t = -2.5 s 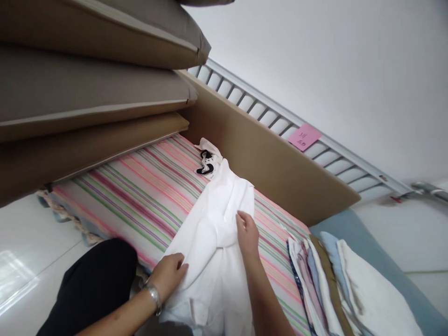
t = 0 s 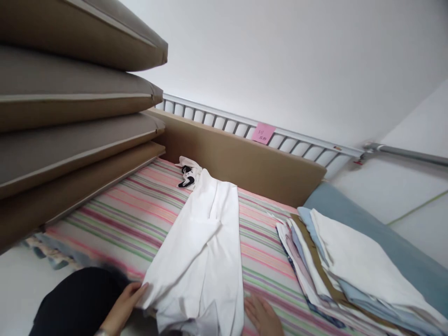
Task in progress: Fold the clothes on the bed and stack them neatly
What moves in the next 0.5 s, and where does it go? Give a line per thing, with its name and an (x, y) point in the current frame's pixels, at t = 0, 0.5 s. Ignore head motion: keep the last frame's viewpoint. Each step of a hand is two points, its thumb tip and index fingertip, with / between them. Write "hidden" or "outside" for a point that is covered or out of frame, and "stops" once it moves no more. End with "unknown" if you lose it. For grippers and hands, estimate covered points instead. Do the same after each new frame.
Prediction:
white collared shirt: (202, 250) (201, 260)
left hand: (148, 280)/(147, 287) (152, 300)/(159, 297)
right hand: (253, 291)/(251, 293) (229, 331)/(224, 324)

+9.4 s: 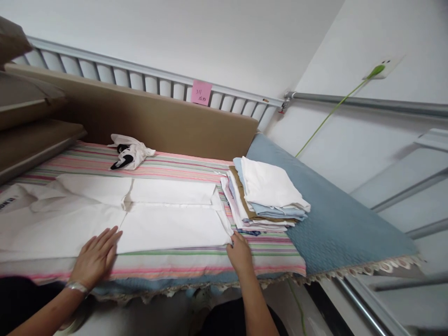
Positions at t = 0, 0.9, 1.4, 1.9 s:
right hand: (232, 245)/(228, 240) (234, 237)/(231, 236) (235, 233)/(233, 232) (240, 236)/(239, 234)

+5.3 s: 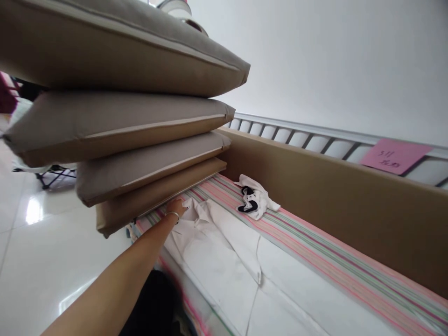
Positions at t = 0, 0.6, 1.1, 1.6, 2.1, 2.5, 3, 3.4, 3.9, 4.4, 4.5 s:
white collared shirt: (255, 275) (256, 276) (256, 275) (247, 267) (220, 248) (218, 250) (209, 250) stops
left hand: (187, 206)/(184, 203) (189, 207)/(187, 204) (196, 205)/(197, 206) (202, 210)/(205, 211) (199, 210)/(202, 211) (198, 209)/(200, 211) (199, 209)/(200, 209) (176, 211)/(180, 206) (180, 214)/(184, 210) (184, 202)/(186, 210) (184, 205)/(185, 208)

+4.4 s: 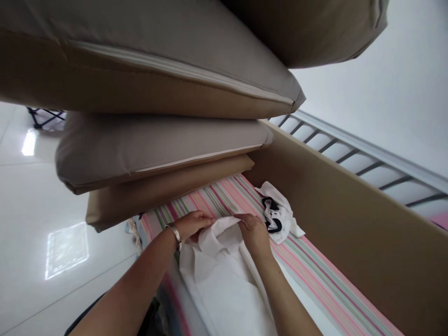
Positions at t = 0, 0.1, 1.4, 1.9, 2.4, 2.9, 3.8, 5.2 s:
white collared shirt: (245, 299) (245, 300) (241, 299) (240, 292) (237, 276) (249, 285) outside outside
left hand: (219, 217)/(212, 222) (219, 222)/(212, 219) (211, 218)/(210, 219) (202, 219)/(202, 220) (189, 207)/(193, 203) (208, 228)/(209, 218) (239, 250)/(242, 242) outside
right hand: (242, 220)/(234, 216) (242, 221)/(234, 216) (236, 218)/(230, 214) (226, 206)/(225, 207) (210, 200)/(209, 198) (212, 225)/(217, 211) (287, 326)/(292, 307) outside

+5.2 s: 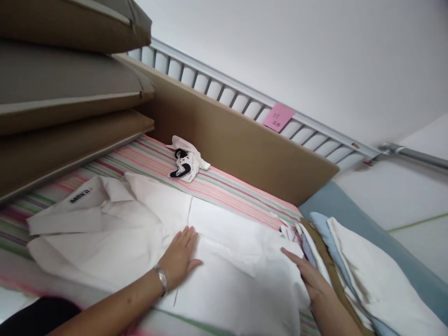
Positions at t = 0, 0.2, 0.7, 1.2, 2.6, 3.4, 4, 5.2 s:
white collared shirt: (182, 254) (169, 254) (137, 248) (151, 245) (144, 243) (151, 242) (157, 241) (175, 249)
left hand: (201, 260)/(198, 234) (197, 241)/(194, 225) (183, 231)/(184, 218) (180, 242)/(179, 238) (164, 292)/(164, 290) (194, 277)/(199, 245) (181, 255)/(185, 237) (104, 189)/(103, 185)
right hand: (279, 242)/(275, 240) (238, 228)/(240, 219) (187, 248)/(186, 240) (217, 201)/(218, 194) (196, 214)/(198, 204) unknown

